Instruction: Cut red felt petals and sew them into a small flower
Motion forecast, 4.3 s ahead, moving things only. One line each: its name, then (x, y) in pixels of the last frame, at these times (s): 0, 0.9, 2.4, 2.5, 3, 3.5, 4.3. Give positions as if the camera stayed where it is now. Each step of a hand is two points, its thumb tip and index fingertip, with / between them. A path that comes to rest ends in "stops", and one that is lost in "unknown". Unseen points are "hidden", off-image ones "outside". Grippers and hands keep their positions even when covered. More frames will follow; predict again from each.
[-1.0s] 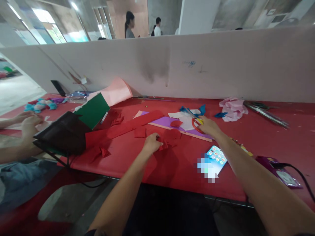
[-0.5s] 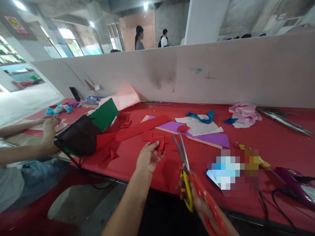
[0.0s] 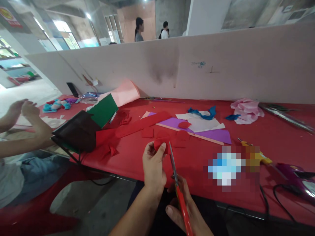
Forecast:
scissors with red and yellow handles: (177, 182) hidden (206, 151) (212, 131) (201, 125) (204, 126) (204, 126)
red felt petal: (161, 146) (163, 145) (157, 148) (163, 148) (154, 147) (155, 149) (171, 145)
left hand: (166, 144)/(159, 144) (167, 144)/(161, 144) (160, 147)/(154, 148) (164, 147)/(159, 148) (157, 147)/(154, 146) (158, 150)/(153, 144) (147, 139)/(148, 139)

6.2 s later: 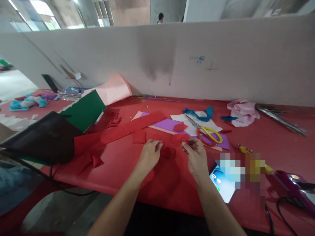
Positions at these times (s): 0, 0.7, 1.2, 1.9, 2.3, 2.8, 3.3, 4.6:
red felt petal: (184, 142) (170, 132) (168, 133) (174, 132) stops
thin metal wire: (150, 154) hidden hidden (164, 144) (163, 146) (158, 152) (158, 150) (160, 146)
left hand: (162, 145)/(164, 145) (167, 135)/(168, 132) (165, 135)/(166, 136) (172, 134)/(170, 135) (172, 135)/(169, 135) (166, 134)/(166, 135) (166, 137)/(166, 136) (169, 136)/(167, 136)
right hand: (184, 141)/(190, 140) (169, 135)/(172, 132) (168, 134)/(167, 132) (171, 133)/(170, 132) stops

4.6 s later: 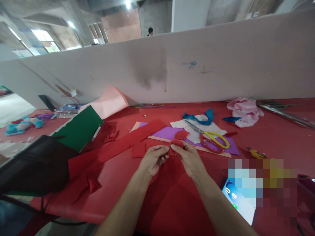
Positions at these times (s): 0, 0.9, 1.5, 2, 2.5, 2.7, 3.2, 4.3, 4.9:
thin metal wire: (161, 161) (167, 152) (163, 170) (162, 170) (163, 165) (164, 163) (164, 171) (161, 172) (167, 166)

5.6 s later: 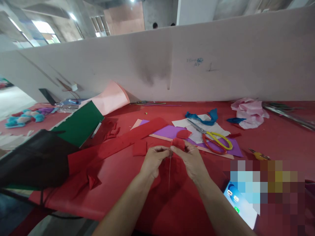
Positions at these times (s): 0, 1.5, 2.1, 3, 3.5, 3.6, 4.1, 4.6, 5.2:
red felt petal: (178, 144) (170, 146) (169, 144) (169, 144) (168, 143) (168, 143) (166, 144) (166, 146) (165, 143)
thin metal wire: (170, 168) (174, 167) (171, 159) hidden hidden hidden hidden hidden (172, 157)
left hand: (174, 151)/(172, 152) (166, 145)/(165, 145) (167, 147)/(167, 148) (167, 147)/(167, 147) (167, 148)/(168, 149) (167, 148)/(167, 150) (167, 147)/(164, 149) (167, 147)/(162, 149) (167, 148)/(168, 148)
right hand: (171, 147)/(174, 142) (166, 151)/(166, 149) (167, 150)/(166, 151) (166, 152)/(166, 148) (167, 150)/(165, 151) (166, 150)/(165, 151) (166, 151)/(166, 152) (166, 151)/(166, 152) (168, 149)/(167, 154)

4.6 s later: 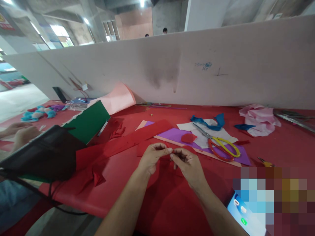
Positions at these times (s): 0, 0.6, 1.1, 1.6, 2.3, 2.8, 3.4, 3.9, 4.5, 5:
red felt petal: (171, 149) (171, 145) (171, 147) (172, 146) (172, 148) (176, 151) (179, 150) (170, 143) (158, 161) (142, 175)
thin metal wire: hidden (177, 160) (175, 159) (174, 161) (171, 181) (169, 172) (169, 172) (171, 160) (164, 174) (166, 214)
left hand: (173, 149)/(167, 151) (173, 150)/(173, 151) (173, 150)/(171, 149) (174, 153)/(173, 151) (171, 152)/(169, 150) (177, 156)/(174, 154) (177, 155)/(177, 154) (171, 148)/(169, 149) (160, 155)/(156, 158) (145, 175)/(141, 179)
right hand: (171, 154)/(171, 154) (173, 152)/(172, 157) (173, 152)/(173, 157) (173, 154)/(172, 155) (199, 142)/(196, 143) (178, 149)/(175, 150) (179, 148)/(179, 150) (170, 154)/(169, 157) (167, 183)/(167, 184) unknown

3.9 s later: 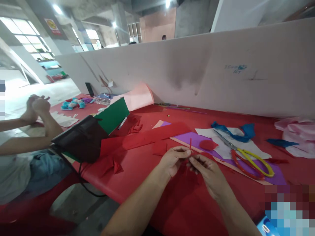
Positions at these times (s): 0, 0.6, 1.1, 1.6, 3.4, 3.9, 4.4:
red felt petal: (190, 146) (178, 162) (163, 173) (181, 193) (187, 204) (200, 216) (200, 214)
thin metal wire: (190, 164) (184, 177) (186, 217) outside hidden hidden hidden
left hand: (192, 152)/(189, 153) (181, 157)/(177, 159) (166, 173)/(162, 176) (183, 191)/(178, 189) (190, 206)/(188, 208) (204, 221)/(201, 218) (203, 220)/(204, 217)
right hand: (190, 158)/(188, 160) (186, 186)/(184, 187) unknown

